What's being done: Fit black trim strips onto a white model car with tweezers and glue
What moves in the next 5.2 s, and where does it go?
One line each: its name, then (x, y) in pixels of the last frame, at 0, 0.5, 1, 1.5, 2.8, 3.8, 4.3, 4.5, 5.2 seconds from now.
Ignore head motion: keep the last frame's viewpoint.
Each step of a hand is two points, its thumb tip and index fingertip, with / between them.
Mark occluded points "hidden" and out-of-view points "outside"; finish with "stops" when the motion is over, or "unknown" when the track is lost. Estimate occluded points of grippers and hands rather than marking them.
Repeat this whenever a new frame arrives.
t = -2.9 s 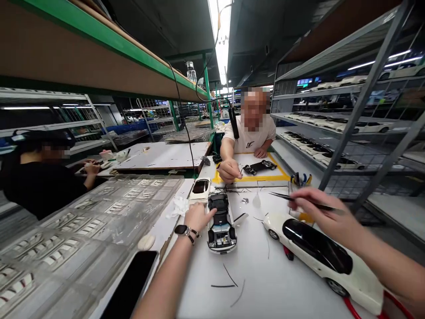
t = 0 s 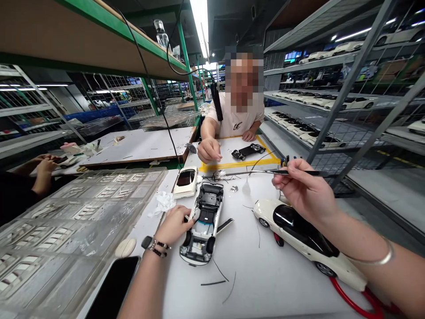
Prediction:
upturned white model car body: (203, 222) (209, 247) (217, 247) (209, 250) (208, 242) (208, 242) (208, 242) (208, 245) (215, 251)
black tweezers: (289, 172) (285, 203) (265, 212) (230, 241) (240, 244) (239, 245) (244, 229) (246, 223) (244, 229)
thin black trim strip: (254, 166) (254, 196) (225, 207) (193, 232) (203, 227) (199, 225) (197, 227) (194, 221) (200, 249)
left hand: (194, 218)/(193, 221) (198, 234)/(205, 235) (202, 236)/(209, 221) (202, 233)/(204, 231) (214, 232)/(212, 240) (212, 230)/(209, 242) (212, 229)/(210, 242) (201, 214)/(205, 227) (212, 235)/(213, 223)
right hand: (287, 167)/(292, 171) (289, 198)/(292, 202) (260, 214)/(265, 214) (237, 244)/(237, 248) (244, 256)/(262, 260) (242, 253)/(256, 263) unknown

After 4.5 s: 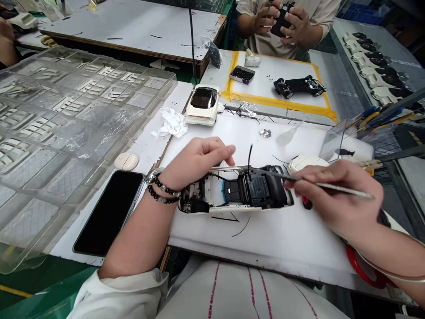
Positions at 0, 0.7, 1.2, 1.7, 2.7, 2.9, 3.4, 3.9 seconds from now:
black tweezers: (309, 183) (277, 183) (280, 184) (284, 185) (284, 185) (305, 186) (284, 180) (280, 179)
thin black trim strip: (250, 158) (239, 168) (240, 177) (248, 180) (249, 182) (251, 183) (248, 182) (251, 180)
left hand: (235, 149)/(234, 168) (236, 178)/(238, 165) (238, 171)/(239, 169) (240, 177)/(239, 174) (241, 177)/(241, 174) (242, 176)/(240, 174) (244, 172)/(240, 172) (246, 174)/(243, 174)
right hand: (295, 189)/(318, 192) (269, 185)/(282, 186) (268, 186)/(279, 186) (271, 186)/(278, 188) (273, 185)/(282, 186) (288, 181)/(300, 188) (269, 183)/(277, 183) (267, 182)/(272, 180)

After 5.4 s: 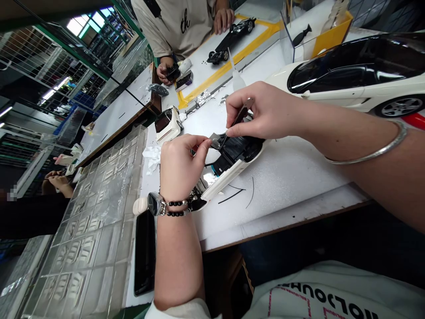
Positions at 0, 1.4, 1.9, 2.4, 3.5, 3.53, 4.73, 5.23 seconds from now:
upturned white model car body: (222, 163) (222, 164) (222, 164) (222, 164) (221, 164) (221, 165) (226, 159) (233, 160)
black tweezers: (236, 121) (237, 122) (238, 123) (237, 124) (236, 126) (235, 126) (278, 112) (276, 134)
left hand: (210, 142)/(210, 145) (210, 142)/(211, 145) (211, 143)/(212, 146) (212, 145)/(212, 147) (209, 142)/(208, 146) (209, 142)/(208, 146) (210, 143)/(211, 150) (217, 151)/(217, 156)
right hand: (227, 137)/(234, 131) (228, 140)/(235, 133) (228, 142)/(236, 135) (228, 142)/(235, 138) (227, 141)/(233, 136) (227, 141)/(233, 136) (287, 126)/(269, 127) unknown

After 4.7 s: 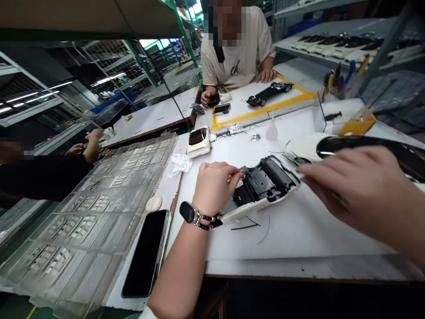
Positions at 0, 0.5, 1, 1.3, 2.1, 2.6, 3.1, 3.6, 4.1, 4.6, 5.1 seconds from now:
upturned white model car body: (252, 191) (259, 194) (248, 192) (244, 191) (245, 192) stops
black tweezers: (312, 173) (312, 192) (312, 209) stops
translucent white glue bottle: (272, 132) (272, 132) (272, 132) (272, 132) (252, 133) (256, 160) (258, 163) (259, 164) (261, 166) stops
left hand: (243, 173)/(241, 179) (247, 182)/(244, 185) (246, 180)/(242, 184) (243, 179)/(243, 186) (243, 187)/(238, 193) (240, 185)/(234, 193) stops

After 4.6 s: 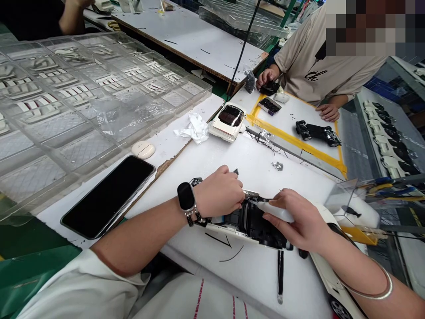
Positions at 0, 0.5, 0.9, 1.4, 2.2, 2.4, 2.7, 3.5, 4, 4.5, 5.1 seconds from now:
translucent white glue bottle: (276, 212) (276, 212) (316, 193) (312, 164) (300, 170) stops
long thin black applicator stick: hidden hidden hidden hidden (383, 230) (396, 229) outside (326, 194) (270, 197) (263, 197) (366, 229)
left hand: (240, 204)/(231, 205) (241, 204)/(231, 205) (240, 205)/(231, 206) (241, 203)/(233, 204) (249, 198)/(241, 200) (249, 199)/(241, 200) (249, 199)/(240, 201) (248, 200)/(239, 202) (247, 200)/(238, 200) (246, 198)/(237, 198) (248, 199)/(240, 199)
right hand: (268, 214)/(272, 213) (268, 214)/(272, 213) (307, 197)/(315, 193) (307, 166)/(324, 162) (409, 236)/(408, 228) outside outside (362, 197)/(390, 205) (288, 198)/(292, 202) (282, 199)/(285, 204) unknown

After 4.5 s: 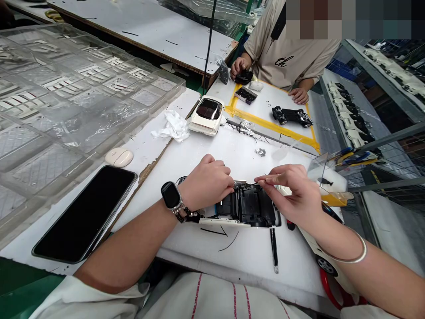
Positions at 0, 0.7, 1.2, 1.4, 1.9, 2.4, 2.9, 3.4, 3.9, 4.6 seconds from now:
long thin black applicator stick: (248, 184) (336, 195) (397, 202) (374, 195) hidden hidden hidden hidden hidden hidden
left hand: (234, 188)/(225, 190) (236, 189)/(229, 191) (243, 181)/(236, 183) (245, 181)/(237, 182) (243, 181)/(237, 181) (242, 181)/(236, 181) stops

